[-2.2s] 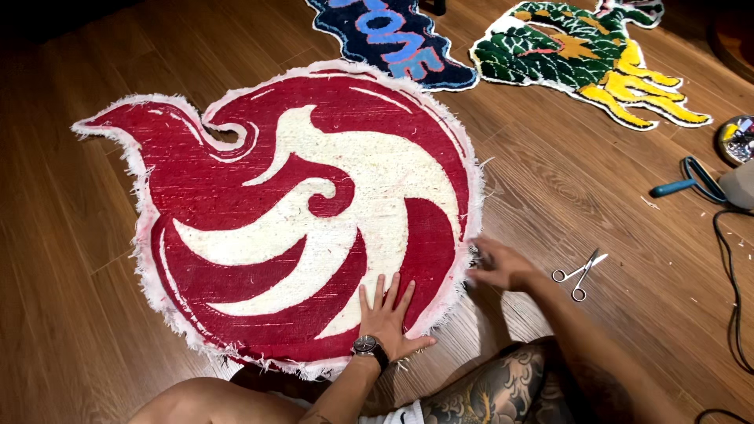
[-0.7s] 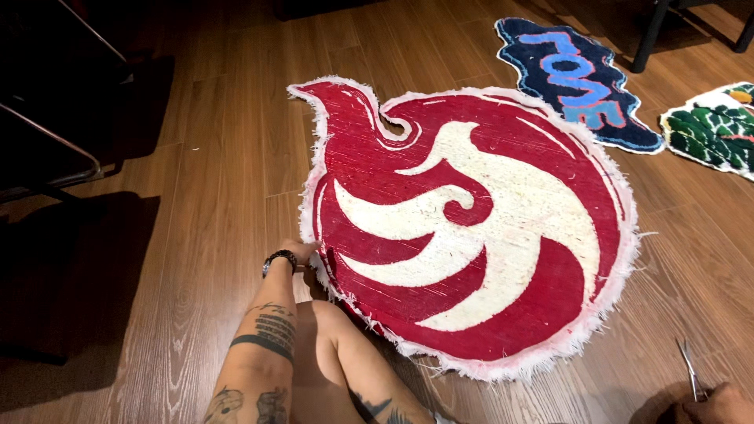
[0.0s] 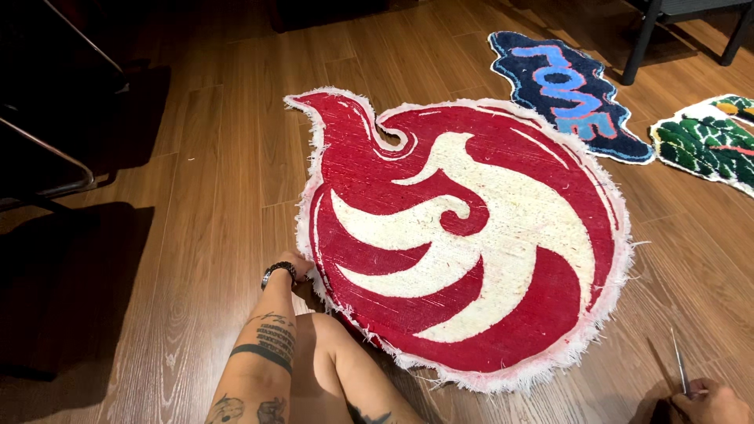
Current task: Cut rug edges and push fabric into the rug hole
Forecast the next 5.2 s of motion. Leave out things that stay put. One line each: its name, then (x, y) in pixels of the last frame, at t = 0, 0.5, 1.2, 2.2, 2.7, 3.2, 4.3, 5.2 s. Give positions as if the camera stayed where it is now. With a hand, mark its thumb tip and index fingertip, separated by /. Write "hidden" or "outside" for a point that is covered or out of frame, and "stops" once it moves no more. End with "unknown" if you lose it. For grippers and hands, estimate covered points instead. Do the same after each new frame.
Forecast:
red and white tufted rug: (450, 231) (449, 229) (451, 230) (457, 232) (509, 251) (588, 270) (567, 264) (567, 261)
silver scissors: (683, 376) (678, 374) (678, 369) (619, 302) (703, 299) (622, 286) (588, 303) (588, 303)
left hand: (313, 264)/(309, 270) (313, 266)/(306, 264) (317, 262)/(311, 267) (334, 282)/(328, 281) (420, 347)/(415, 324) (589, 410)/(580, 400) (448, 266)/(447, 256) (449, 267)/(444, 255)
right hand: (676, 398)/(686, 394) (678, 399)/(688, 396) (672, 395)/(686, 390) (591, 308)/(599, 311) (685, 305)/(691, 295) (628, 303)/(634, 296) (466, 260)/(459, 253) (466, 259)/(466, 259)

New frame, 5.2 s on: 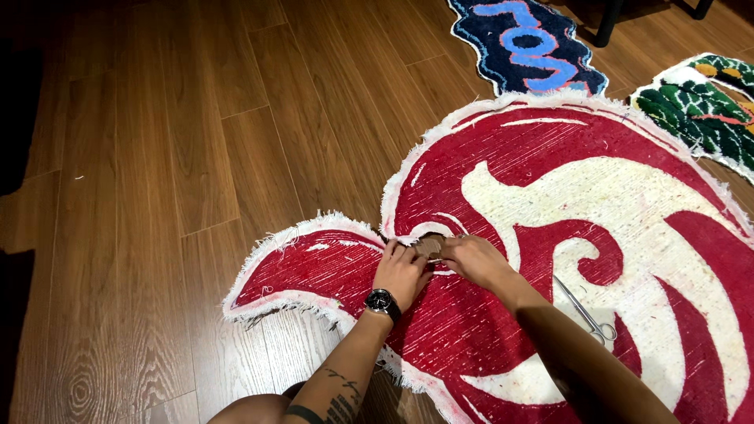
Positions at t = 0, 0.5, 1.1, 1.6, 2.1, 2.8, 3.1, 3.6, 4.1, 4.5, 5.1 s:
silver scissors: (588, 317) (588, 317) (590, 320) (589, 321) (571, 314) (439, 269) (437, 260) (434, 256) stops
left hand: (429, 274)/(423, 261) (437, 275)/(429, 261) (448, 238)/(444, 243) (457, 241)/(441, 241) (451, 241)/(443, 239) (433, 221)/(439, 233) (422, 214)/(439, 234) (421, 211)/(432, 234) (419, 210)/(437, 231) (418, 210)/(435, 227) (427, 208)/(436, 232)
right hand: (448, 265)/(447, 264) (484, 263)/(482, 238) (596, 358)/(599, 329) (597, 351)/(599, 331) (566, 342)/(573, 334) (443, 269)/(422, 282) (431, 262)/(416, 272) (425, 259)/(413, 267) stops

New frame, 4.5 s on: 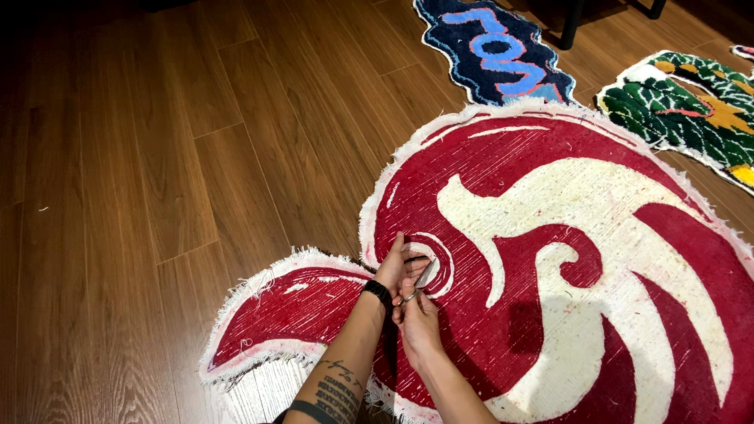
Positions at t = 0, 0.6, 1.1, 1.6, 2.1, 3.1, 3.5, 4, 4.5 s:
silver scissors: (418, 283) (418, 282) (421, 275) (425, 272) (424, 272) (422, 272) (444, 302) (514, 279) (511, 280)
left hand: (398, 231)/(418, 243) (408, 228)/(419, 249) (420, 234)/(419, 264) (424, 253)/(428, 250) (422, 254)/(428, 251) (421, 254)/(429, 250) (420, 261)/(415, 265) (420, 268)/(422, 255) (429, 251)/(428, 250)
right hand: (406, 282)/(397, 289) (409, 283)/(396, 291) (419, 275)/(399, 269) (428, 266)/(402, 263) (426, 268)/(403, 265) (421, 269)/(406, 265) (435, 311)/(419, 316) (506, 306)/(519, 292) (433, 265)/(435, 252)

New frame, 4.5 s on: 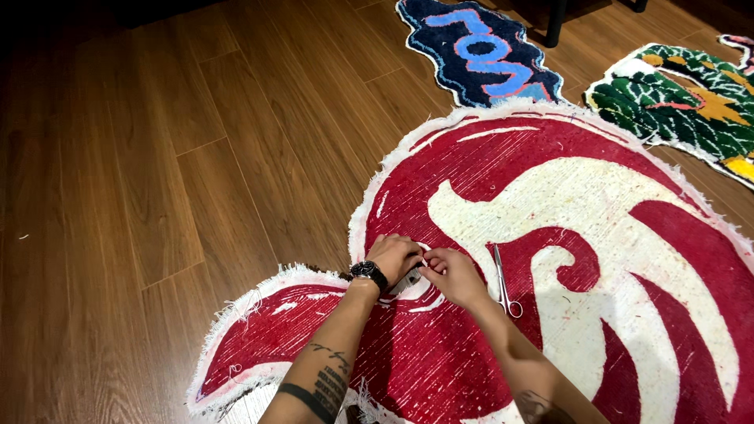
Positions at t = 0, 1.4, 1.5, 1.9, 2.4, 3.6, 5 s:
left hand: (418, 259)/(418, 258) (381, 265)/(382, 252) (379, 277)/(383, 263) (377, 278)/(380, 271) (380, 271)/(378, 270) (374, 282)/(376, 275) (349, 282)/(345, 283)
right hand: (423, 273)/(424, 259) (419, 259)/(419, 260) (419, 260)/(419, 261) (421, 274)/(422, 262) (428, 267)/(426, 261) (434, 295)/(422, 269) (417, 300)/(415, 293)

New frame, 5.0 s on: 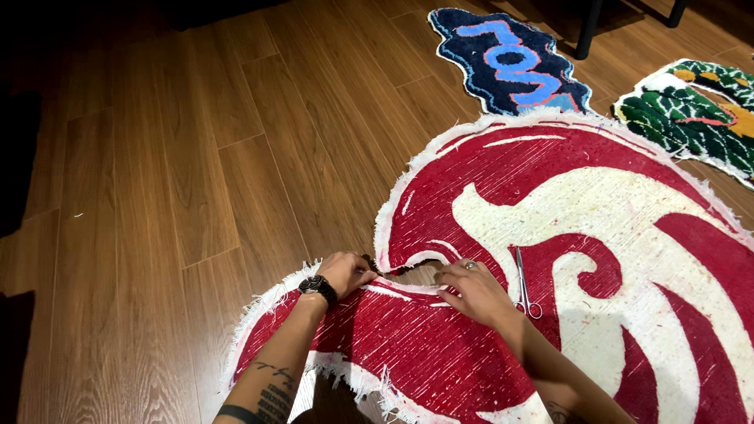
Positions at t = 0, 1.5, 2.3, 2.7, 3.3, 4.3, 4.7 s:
red and white tufted rug: (562, 273) (559, 273) (560, 272) (560, 272) (548, 276) (531, 277) (523, 273)
left hand: (374, 275)/(370, 276) (447, 279)/(449, 268) (451, 273)/(446, 263) (456, 272)/(449, 268) (448, 260)/(443, 267) (447, 265)/(437, 276) (443, 266)/(431, 276)
right hand: (440, 296)/(438, 290) (517, 307)/(527, 295) (517, 306)/(525, 307) (517, 306)/(525, 306) (518, 308)/(526, 305) (514, 307)/(520, 299) (514, 307)/(519, 301)

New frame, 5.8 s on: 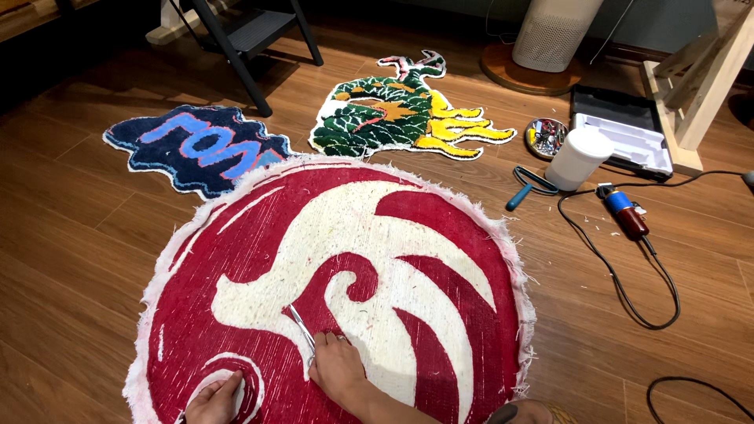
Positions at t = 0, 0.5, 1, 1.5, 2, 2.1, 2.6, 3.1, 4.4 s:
red and white tufted rug: (330, 303) (318, 289) stops
kidney-shaped metal tool tray: (547, 138) (547, 138) (547, 138) (542, 137) (538, 145) (536, 146) (434, 159) (356, 252) (339, 263)
left hand: (244, 372)/(234, 386) (257, 369)/(229, 373) (368, 265)/(346, 252) (404, 245)/(387, 209) (402, 246)/(385, 209) (404, 243)/(388, 207) (391, 215)/(376, 203) (370, 259)/(362, 239) (270, 340)/(245, 329)
right hand: (317, 362)/(319, 349) (316, 351)/(323, 345) (445, 197)/(441, 203) (524, 166)/(532, 161) (539, 169)/(537, 170) (539, 170)/(536, 168) (445, 200)/(447, 187) (395, 273)/(390, 275) (292, 317)/(286, 312)

